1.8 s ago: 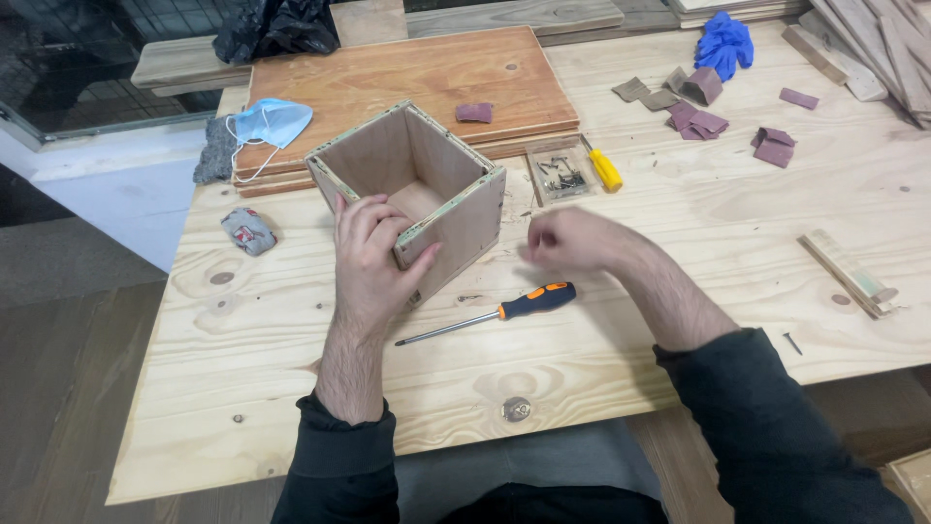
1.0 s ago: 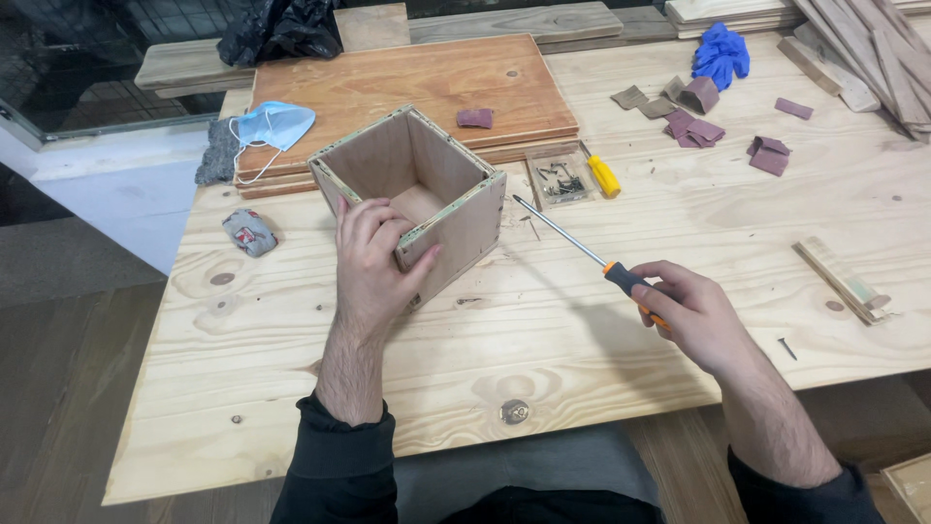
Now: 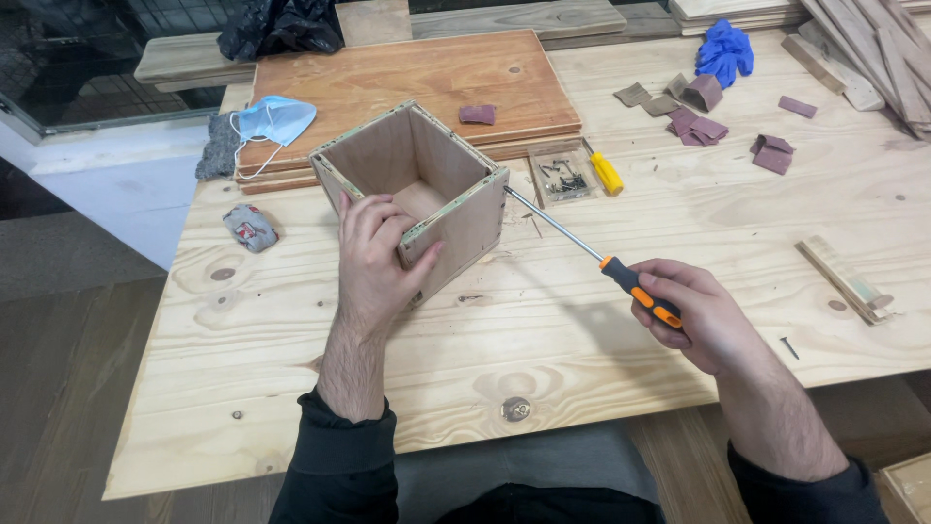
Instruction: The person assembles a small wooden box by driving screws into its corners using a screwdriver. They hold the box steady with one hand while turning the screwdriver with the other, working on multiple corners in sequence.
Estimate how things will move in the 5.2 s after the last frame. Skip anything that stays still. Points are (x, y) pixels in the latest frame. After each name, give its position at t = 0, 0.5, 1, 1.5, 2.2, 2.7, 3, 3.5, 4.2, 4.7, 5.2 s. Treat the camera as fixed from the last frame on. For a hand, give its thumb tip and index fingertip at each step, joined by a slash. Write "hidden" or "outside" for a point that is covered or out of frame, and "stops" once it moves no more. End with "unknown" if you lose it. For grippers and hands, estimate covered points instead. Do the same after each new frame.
right hand: (645, 279)/(621, 279) (641, 282)/(618, 281) (637, 285)/(610, 288) (628, 297)/(628, 268) (637, 291)/(644, 264) (639, 294)/(646, 274) (621, 302)/(626, 283) (636, 288)/(641, 263) (635, 290)/(639, 271) (638, 291)/(638, 267) (633, 293)/(639, 261)

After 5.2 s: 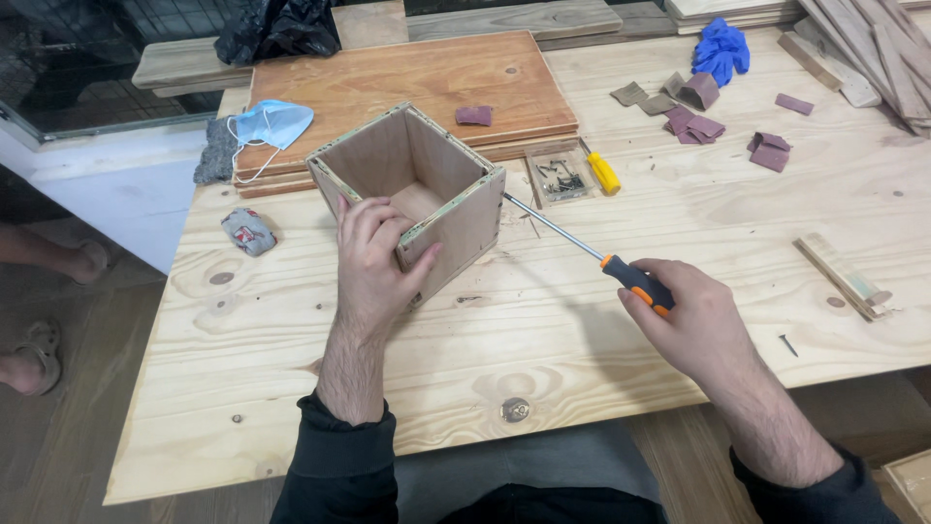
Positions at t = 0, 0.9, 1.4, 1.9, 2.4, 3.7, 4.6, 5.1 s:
right hand: (630, 293)/(636, 261) (627, 289)/(634, 264) (626, 285)/(632, 267) (632, 281)/(630, 266) (635, 283)/(629, 270) (641, 281)/(636, 259) (644, 276)/(645, 267) (633, 289)/(645, 265)

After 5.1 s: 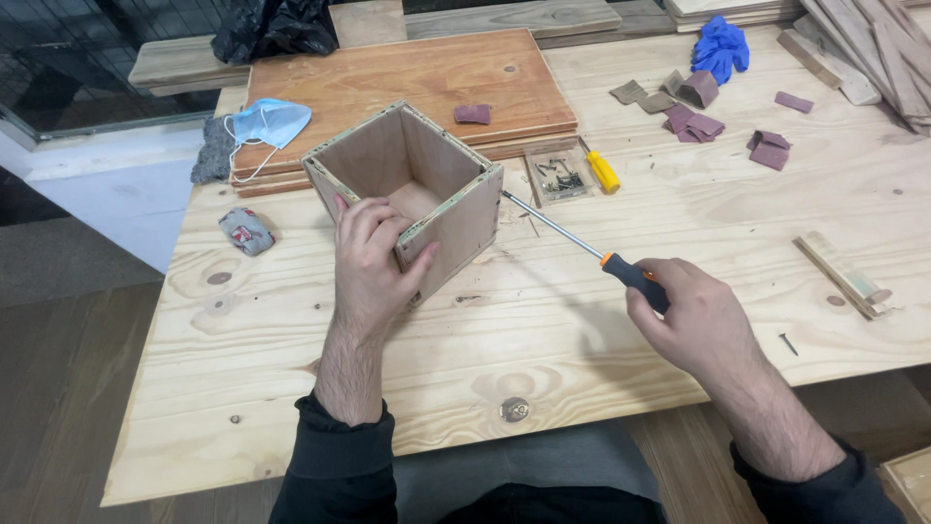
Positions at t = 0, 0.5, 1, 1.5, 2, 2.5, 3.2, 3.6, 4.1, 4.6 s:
right hand: (633, 287)/(644, 263) (645, 280)/(641, 264) (647, 293)/(644, 269) (646, 288)/(648, 257) (651, 286)/(649, 272) (645, 282)/(652, 266) (641, 298)/(647, 274) (638, 294)/(641, 286) (633, 296)/(642, 278) (646, 298)/(642, 272)

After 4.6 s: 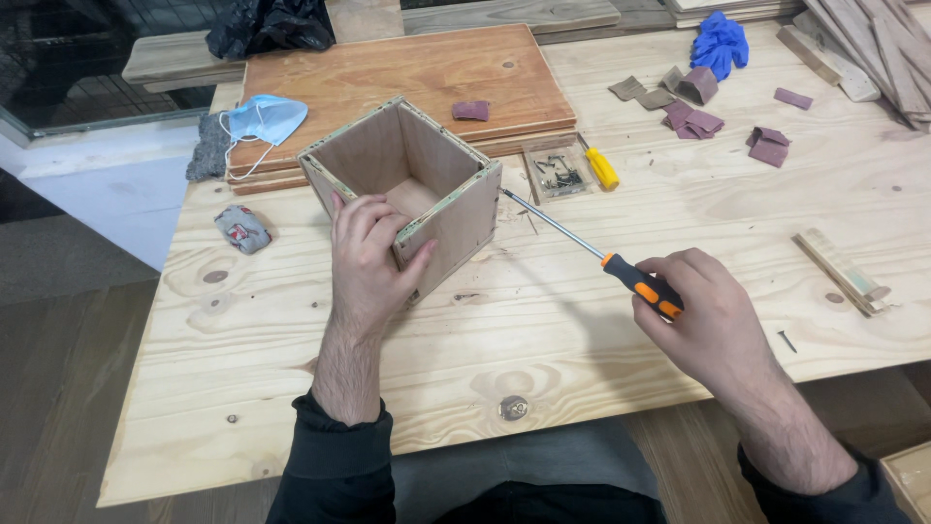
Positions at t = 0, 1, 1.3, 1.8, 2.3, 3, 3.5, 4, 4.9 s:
right hand: (646, 297)/(642, 270) (627, 300)/(648, 267) (641, 291)/(650, 269) (635, 285)/(647, 281) (631, 286)/(657, 272) (650, 278)/(657, 264) (647, 285)/(655, 248) (647, 281)/(658, 260) (642, 284)/(646, 255)

